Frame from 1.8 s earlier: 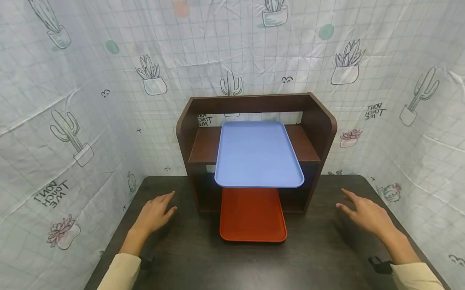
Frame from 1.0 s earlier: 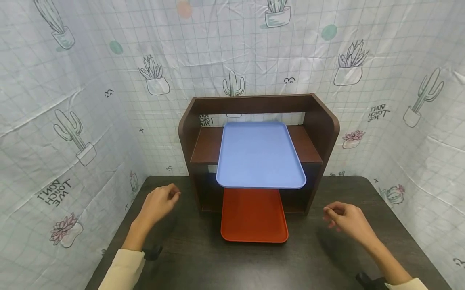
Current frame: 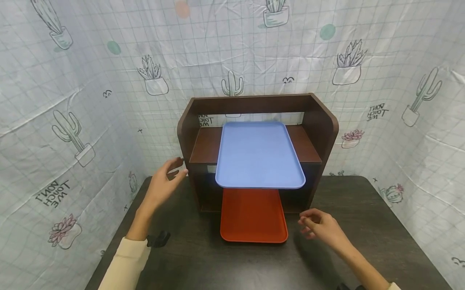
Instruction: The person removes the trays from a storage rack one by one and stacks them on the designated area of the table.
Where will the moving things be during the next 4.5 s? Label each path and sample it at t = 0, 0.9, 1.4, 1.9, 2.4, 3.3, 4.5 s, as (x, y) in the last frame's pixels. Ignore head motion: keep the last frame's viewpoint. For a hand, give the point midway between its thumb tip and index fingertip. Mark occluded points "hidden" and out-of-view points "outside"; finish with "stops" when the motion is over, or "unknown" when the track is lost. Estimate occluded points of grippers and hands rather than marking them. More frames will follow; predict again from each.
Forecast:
orange plastic tray: (252, 210) (252, 210) (252, 211) (253, 210) (258, 208) (266, 206) (264, 211)
left hand: (193, 163) (197, 155) (201, 156) stops
right hand: (307, 217) (292, 225) (289, 228) (285, 231) (290, 224) (292, 215) (300, 219)

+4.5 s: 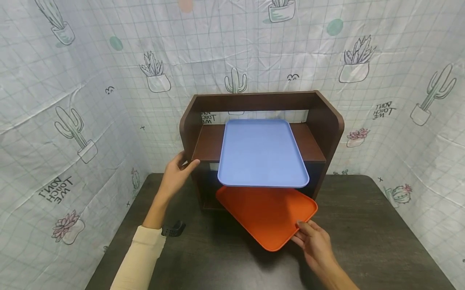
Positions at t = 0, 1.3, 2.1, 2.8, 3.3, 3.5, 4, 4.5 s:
orange plastic tray: (267, 209) (270, 219) (271, 223) (269, 232) (267, 240) (266, 244) (262, 253) (261, 257)
right hand: (304, 218) (320, 218) (324, 215) (323, 223) (318, 231) (315, 235) (315, 241) (312, 244)

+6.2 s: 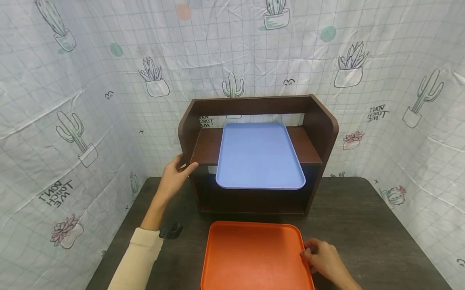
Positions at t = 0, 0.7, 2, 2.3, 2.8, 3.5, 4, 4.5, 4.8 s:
light blue plastic tray: (258, 154) (258, 154) (258, 154) (258, 154) (259, 154) (267, 155) (266, 159) stops
right hand: (308, 248) (305, 225) (290, 181) (288, 176) (288, 177) (300, 174) (303, 177) (306, 177) (308, 178)

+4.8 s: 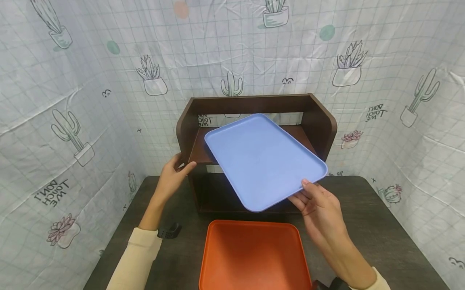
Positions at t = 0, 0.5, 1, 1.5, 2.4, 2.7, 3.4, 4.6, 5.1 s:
light blue plastic tray: (264, 160) (260, 166) (261, 170) (259, 180) (262, 193) (263, 199) (262, 213) (262, 233) (260, 238)
right hand: (307, 178) (313, 180) (322, 181) (327, 184) (332, 191) (335, 198) (326, 205) (322, 218) (318, 222)

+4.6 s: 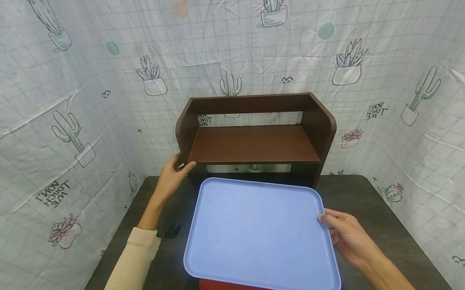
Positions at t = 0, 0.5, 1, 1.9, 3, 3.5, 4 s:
light blue plastic tray: (262, 232) (261, 237) (259, 244) (257, 256) stops
right hand: (322, 217) (318, 221) (313, 227) (306, 237) stops

